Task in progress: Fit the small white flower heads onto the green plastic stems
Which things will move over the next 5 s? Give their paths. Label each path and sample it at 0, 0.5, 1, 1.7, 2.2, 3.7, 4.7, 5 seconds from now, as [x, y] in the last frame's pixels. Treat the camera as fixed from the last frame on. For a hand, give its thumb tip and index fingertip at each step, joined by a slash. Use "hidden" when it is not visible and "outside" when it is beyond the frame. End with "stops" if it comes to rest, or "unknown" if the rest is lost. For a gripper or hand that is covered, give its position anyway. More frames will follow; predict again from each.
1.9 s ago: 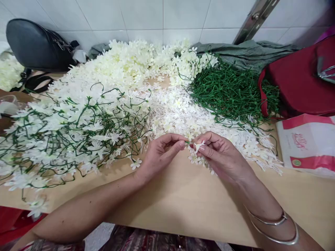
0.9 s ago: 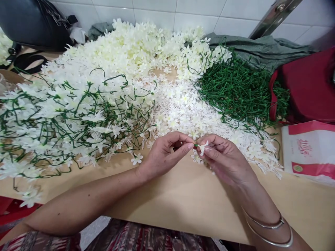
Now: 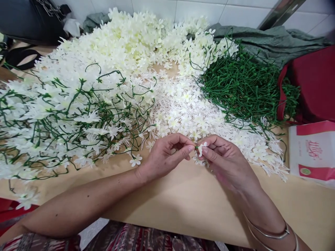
green plastic stem: [196, 147] [196, 147] [194, 149] [196, 149] [195, 151] [189, 173] [176, 161] [176, 161]
small white flower head: [202, 149] [202, 148] [199, 149] [202, 150] [199, 150] [200, 176] [197, 176] [197, 176]
left hand: [200, 149]/[193, 151] [196, 148]/[195, 150] [197, 149]/[192, 153] [196, 150]/[195, 151] [196, 152]/[193, 156] [193, 167]/[197, 172] [196, 146]/[187, 147] [194, 146]/[188, 145]
right hand: [199, 148]/[201, 148] [200, 148]/[203, 148] [195, 151]/[200, 152] [199, 149]/[203, 151] [197, 151]/[200, 153] [198, 140]/[194, 134] [192, 150]/[192, 138] [198, 146]/[194, 147]

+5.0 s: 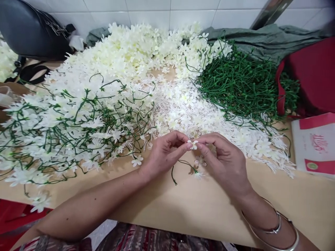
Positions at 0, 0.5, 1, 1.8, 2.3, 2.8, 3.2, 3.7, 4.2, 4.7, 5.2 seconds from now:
small white flower head: hidden hidden hidden hidden hidden hidden hidden hidden hidden [202, 141] [247, 106]
thin white stamen piece: hidden hidden [208, 139] [204, 140] [198, 143] [210, 138] hidden hidden hidden hidden hidden
left hand: [194, 145]/[188, 145] [193, 143]/[187, 142] [197, 145]/[188, 145] [194, 142]/[191, 135] [195, 143]/[191, 142] [196, 142]/[188, 145] [195, 144]/[193, 143] [197, 145]/[195, 147] [201, 146]/[193, 150] [196, 144]/[193, 147] [192, 140]/[180, 142]
right hand: [198, 146]/[194, 146] [220, 135]/[215, 134] [207, 137]/[209, 138] [208, 140]/[210, 141] [200, 147]/[203, 149] [214, 142]/[215, 140] [196, 147]/[192, 140] [198, 143]/[198, 144] [197, 148]/[194, 144] [204, 141]/[204, 141] [243, 129]/[237, 120]

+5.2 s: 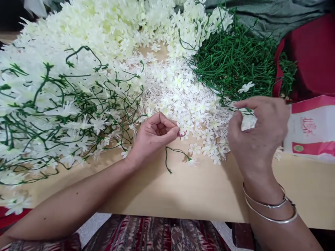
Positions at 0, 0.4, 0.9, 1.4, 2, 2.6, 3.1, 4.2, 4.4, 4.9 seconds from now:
small white flower head: [181, 131] [184, 126] [184, 127] [185, 129] [189, 131] [189, 130] [188, 127] [186, 125] [188, 126] [188, 128]
thin white stamen piece: hidden hidden [207, 124] [192, 135] [190, 133] [189, 133] [189, 132] [192, 130] [191, 130] [188, 130]
left hand: [185, 129]/[172, 131] [184, 132]/[183, 123] [184, 129]/[180, 126] [188, 127]/[181, 127] [191, 130]/[187, 131] [192, 131]/[187, 130] [187, 128]/[183, 129] [185, 122]/[181, 124] [188, 125]/[184, 126] [190, 128]/[187, 128]
right hand: [238, 115]/[233, 105] [212, 120]/[209, 119] [205, 124]/[211, 117] [193, 136]/[199, 137] [191, 140]/[189, 144] [188, 136]/[189, 141] [193, 133]/[192, 138] [193, 131]/[200, 130] [193, 131]/[197, 132] [192, 131]/[196, 131]

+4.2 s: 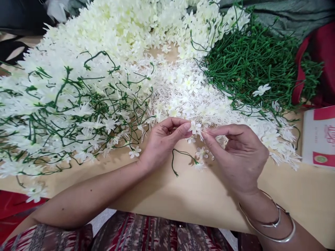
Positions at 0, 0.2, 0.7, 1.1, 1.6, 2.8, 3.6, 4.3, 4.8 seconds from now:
green plastic stem: [177, 151] [177, 151] [177, 151] [177, 151] [177, 151] [177, 151] [189, 154] [178, 153] [187, 143]
small white flower head: [199, 165] [199, 165] [199, 165] [199, 165] [199, 165] [199, 165] [207, 162] [195, 163] [204, 152]
small white flower head: [195, 128] [197, 129] [196, 130] [198, 129] [198, 130] [203, 133] [219, 129] [198, 138] [217, 124]
left hand: [195, 125]/[190, 126] [197, 128]/[192, 128] [199, 131]/[195, 130] [200, 130]/[195, 130] [199, 130]/[195, 129] [196, 127]/[194, 125] [190, 176]/[188, 179] [188, 132]/[186, 136] [201, 125]/[195, 127]
right hand: [202, 134]/[210, 134] [202, 134]/[206, 135] [200, 134]/[205, 134] [202, 135]/[205, 135] [201, 134]/[204, 132] [207, 134]/[207, 138] [218, 127]/[217, 126] [196, 138]/[195, 137] [214, 124]/[212, 122]

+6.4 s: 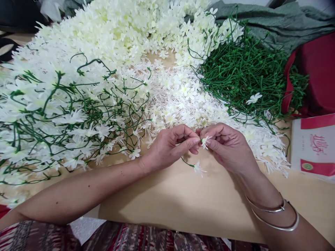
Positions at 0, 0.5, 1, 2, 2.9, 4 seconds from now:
green plastic stem: [183, 160] [183, 156] [184, 157] [189, 150] hidden hidden
small white flower head: [198, 168] [198, 165] [199, 167] [204, 158] hidden hidden
green plastic stem: hidden hidden hidden hidden [258, 125] [183, 201]
right hand: [202, 141]/[205, 139] [200, 142]/[204, 142] [203, 140]/[202, 134] [199, 137]/[204, 139] [239, 118]/[233, 119] [206, 181]/[192, 171]

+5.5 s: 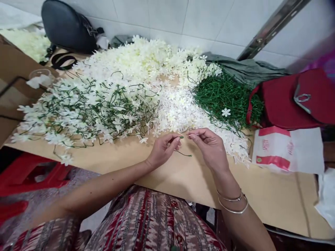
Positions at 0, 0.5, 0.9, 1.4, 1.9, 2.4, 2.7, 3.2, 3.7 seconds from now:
green plastic stem: [178, 151] [178, 153] [185, 151] [185, 151] [185, 151] [185, 151] [185, 151] [185, 151] [179, 150]
small white flower head: hidden hidden hidden [198, 119] [200, 132] [197, 139] [194, 139] [199, 138] [207, 142]
left hand: [181, 139]/[183, 140] [180, 140]/[181, 141] [190, 136]/[193, 128] [198, 118]/[199, 120] [199, 132]/[196, 134] [197, 140]/[197, 137] [192, 144]/[195, 140] [184, 137]/[184, 130] [181, 137]/[179, 138]
right hand: [191, 135]/[191, 134] [189, 136]/[190, 135] [216, 129]/[218, 130] [217, 129]/[217, 130] [207, 140]/[210, 141] [199, 144]/[200, 144] [195, 141]/[198, 142] [198, 140]/[199, 142] [204, 140]/[207, 144]

